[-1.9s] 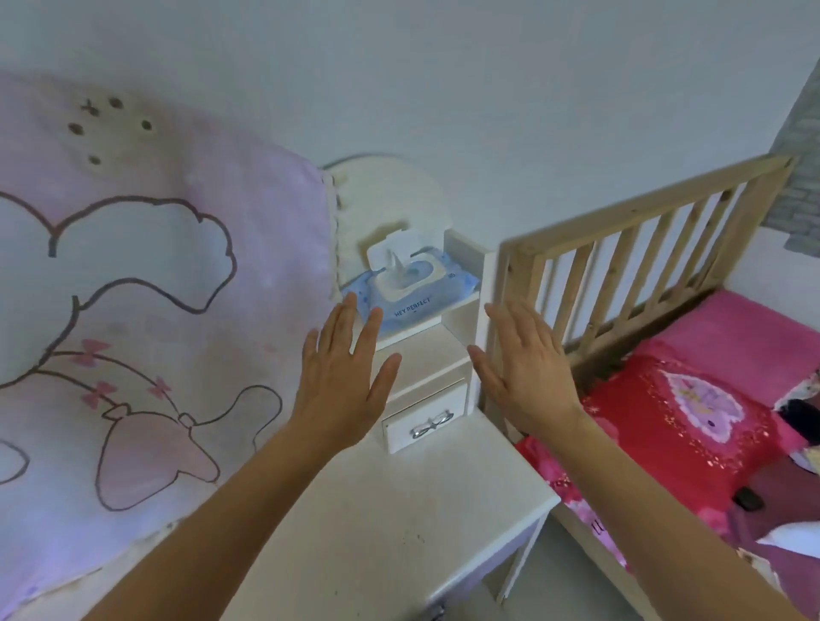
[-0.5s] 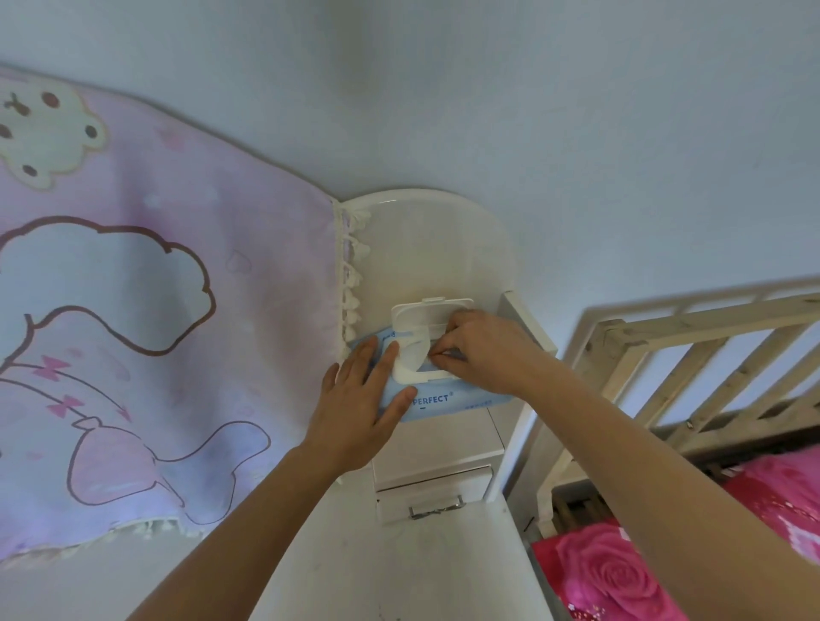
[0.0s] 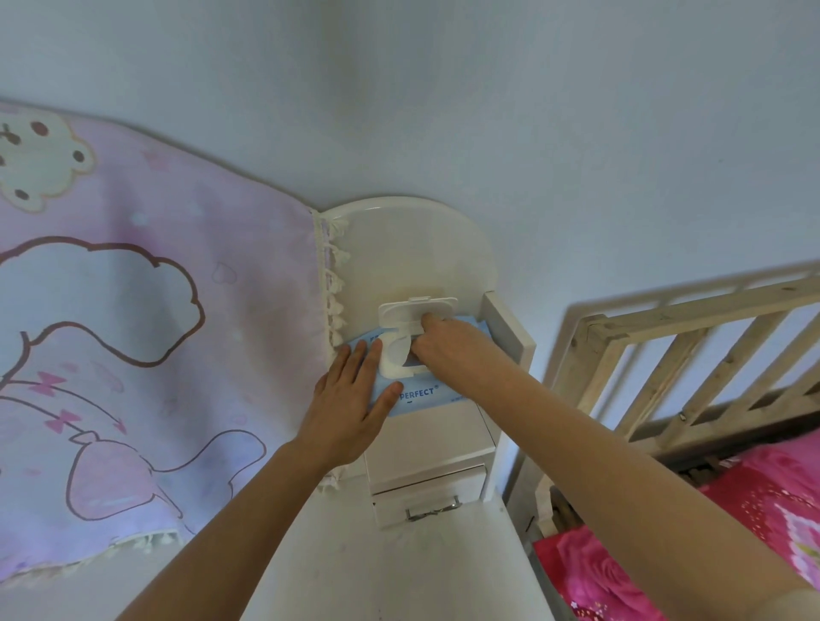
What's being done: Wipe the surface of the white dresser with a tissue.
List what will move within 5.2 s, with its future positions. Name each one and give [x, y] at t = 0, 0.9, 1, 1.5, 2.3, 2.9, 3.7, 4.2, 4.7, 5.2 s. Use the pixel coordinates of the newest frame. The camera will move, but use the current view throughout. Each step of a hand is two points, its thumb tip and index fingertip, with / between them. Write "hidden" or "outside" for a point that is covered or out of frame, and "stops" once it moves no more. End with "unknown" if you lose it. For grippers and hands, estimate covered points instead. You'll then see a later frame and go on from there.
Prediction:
white tissue: [398, 346] [391, 339] [390, 339] [430, 293] [453, 402] [454, 482] [438, 521] [454, 575] [467, 555] [461, 556]
left hand: [395, 385]/[374, 338] [390, 350]/[383, 353] [389, 350]/[384, 357] [386, 350]/[383, 360] [388, 376]/[370, 363] [409, 445]/[401, 402] [410, 489]/[422, 497] [418, 527]/[419, 531] [437, 580]/[432, 573] [364, 616]/[348, 578]
right hand: [430, 349]/[421, 343] [426, 342]/[429, 351] [424, 335]/[429, 345] [453, 233]/[432, 247] [456, 356]/[452, 356] [464, 430]/[453, 425] [463, 450]/[468, 459] [489, 527]/[484, 515] [504, 600]/[504, 577] [458, 569]/[473, 533]

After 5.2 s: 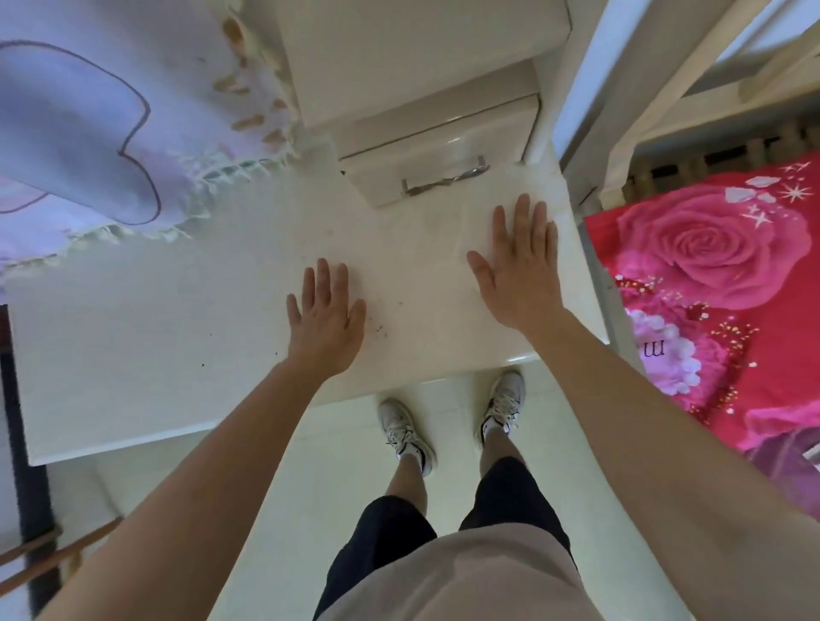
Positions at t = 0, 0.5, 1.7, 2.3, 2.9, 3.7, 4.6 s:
white tissue: [480, 237] [442, 218] [440, 255] [430, 269] [394, 298] [398, 268] [302, 248]
left hand: [356, 299]/[335, 263] [311, 288]/[302, 249] [314, 290]/[304, 251] [310, 288]/[302, 249] [238, 317]/[240, 281] [201, 341]/[210, 302] [220, 328]/[210, 300]
right hand: [477, 251]/[505, 208] [484, 190]/[467, 200] [431, 310]/[441, 269] [408, 312]/[429, 274] [360, 344]/[376, 304] [374, 308]/[397, 272] [280, 290]/[295, 257]

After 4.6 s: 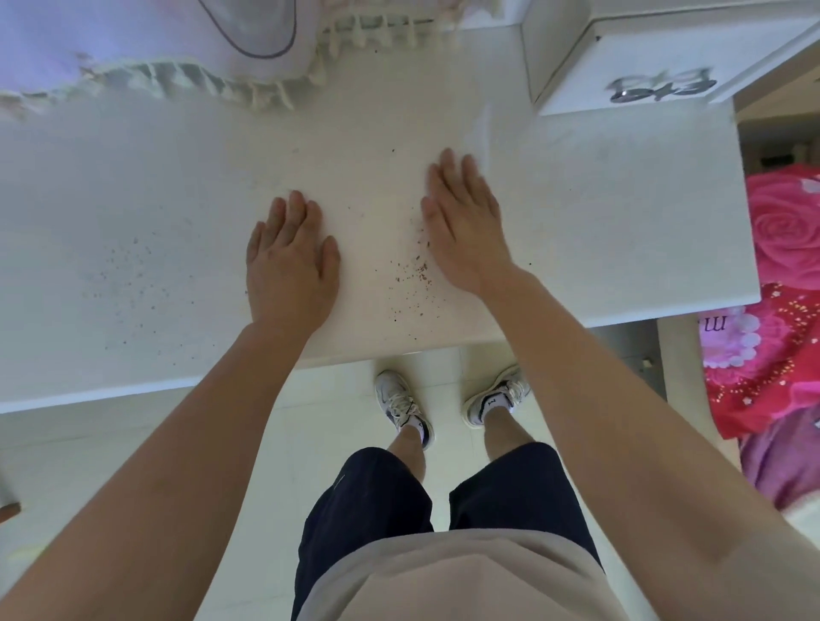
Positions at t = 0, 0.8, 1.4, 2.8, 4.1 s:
white tissue: [466, 147] [488, 72] [468, 47] [426, 159] [322, 144]
left hand: [326, 240]/[307, 203] [325, 238]/[307, 204] [324, 236]/[306, 203] [253, 328]/[273, 287] [156, 229]/[163, 183]
right hand: [430, 197]/[437, 162] [462, 99]/[503, 83] [475, 94]/[463, 52] [433, 204]/[435, 160] [323, 232]/[319, 168]

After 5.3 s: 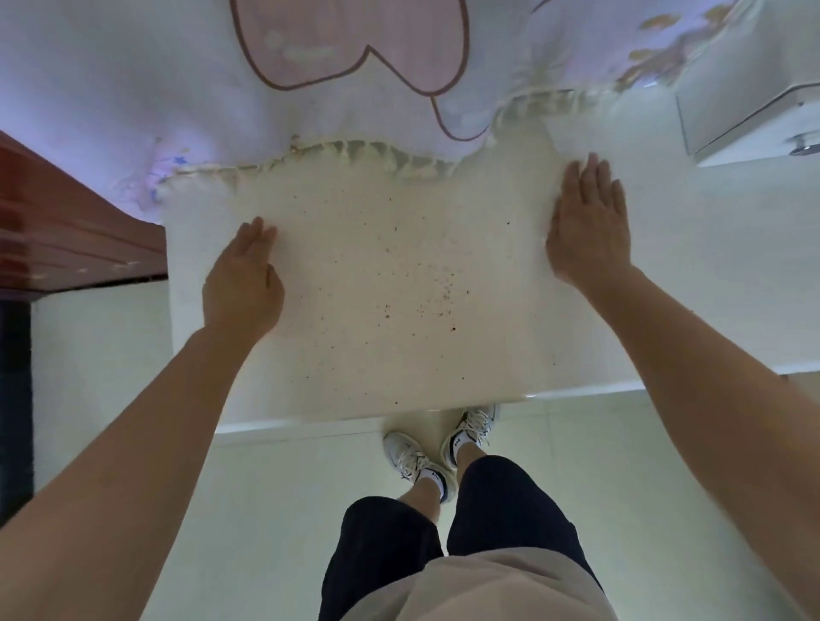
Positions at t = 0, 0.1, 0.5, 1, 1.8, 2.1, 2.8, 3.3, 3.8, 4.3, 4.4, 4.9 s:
white tissue: [573, 147] [543, 140] [345, 188] [268, 173] [176, 213] [228, 166] [353, 194] [309, 212] [545, 226] [277, 249] [353, 217] [200, 290]
left hand: [259, 267]/[270, 227] [238, 276]/[245, 236] [227, 272]/[248, 232] [173, 278]/[201, 252] [150, 308]/[177, 286] [152, 307]/[177, 284] [177, 338]/[169, 295] [171, 324]/[169, 299] [191, 326]/[179, 298] [185, 329]/[181, 298] stops
right hand: [567, 208]/[585, 164] [527, 200]/[545, 156] [359, 228]/[336, 193] [294, 228]/[270, 184] [197, 233]/[165, 224] [245, 181]/[245, 168] [399, 225]/[367, 190] [350, 270]/[319, 229] [549, 294]/[547, 246] [327, 325]/[308, 269] [391, 298]/[386, 236] [275, 320]/[235, 292]

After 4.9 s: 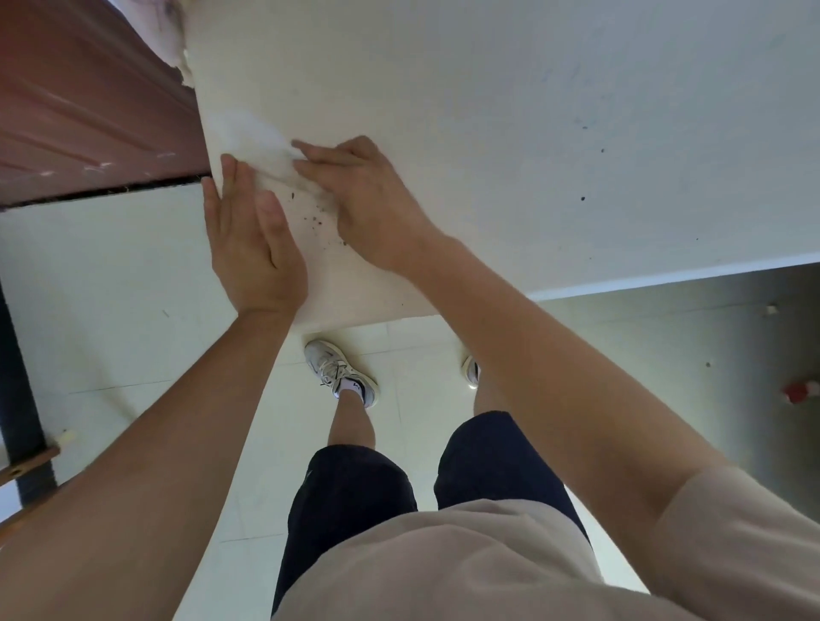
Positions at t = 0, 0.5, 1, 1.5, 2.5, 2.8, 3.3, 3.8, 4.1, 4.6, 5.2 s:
white tissue: [263, 147] [635, 115] [563, 168] [423, 171] [451, 153] [267, 183] [173, 157] [237, 105] [306, 93] [363, 196] [492, 204]
left hand: [252, 197]/[232, 165] [259, 198]/[240, 168] [215, 245]/[259, 243] [220, 262]/[217, 234] [169, 277]/[237, 265] [170, 292]/[240, 296] [161, 300]/[235, 307] [168, 297]/[237, 305] [193, 298]/[242, 312] [181, 290]/[241, 305] [192, 256]/[245, 261]
right hand: [360, 192]/[304, 155] [581, 244]/[599, 158] [531, 244]/[560, 187] [429, 240]/[439, 189] [462, 180]/[469, 149] [294, 231]/[291, 189] [212, 158]/[205, 143] [316, 161]/[268, 111] [392, 148]/[347, 102] [385, 267]/[379, 209] [474, 265]/[495, 231]

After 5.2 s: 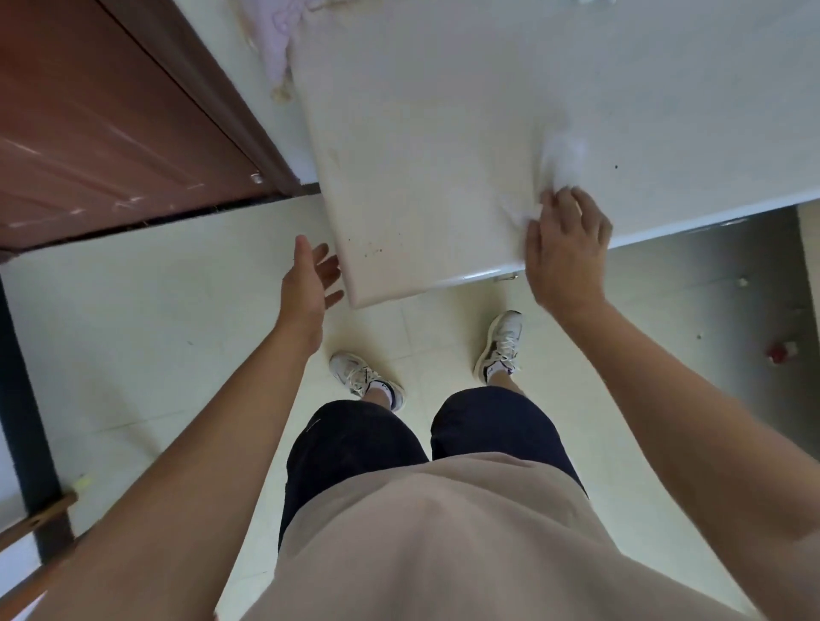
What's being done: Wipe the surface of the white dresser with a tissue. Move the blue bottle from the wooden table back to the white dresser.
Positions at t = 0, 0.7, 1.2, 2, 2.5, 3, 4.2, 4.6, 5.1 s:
white tissue: [553, 173] [444, 61] [299, 152] [389, 297] outside outside outside outside outside
left hand: [302, 239]/[334, 247] [313, 266]/[356, 269] [338, 273]/[352, 269] [266, 368]/[270, 363] outside unknown
right hand: [544, 223]/[553, 197] [479, 76]/[475, 60] [345, 168]/[303, 132] [446, 302]/[403, 272] outside outside outside outside outside

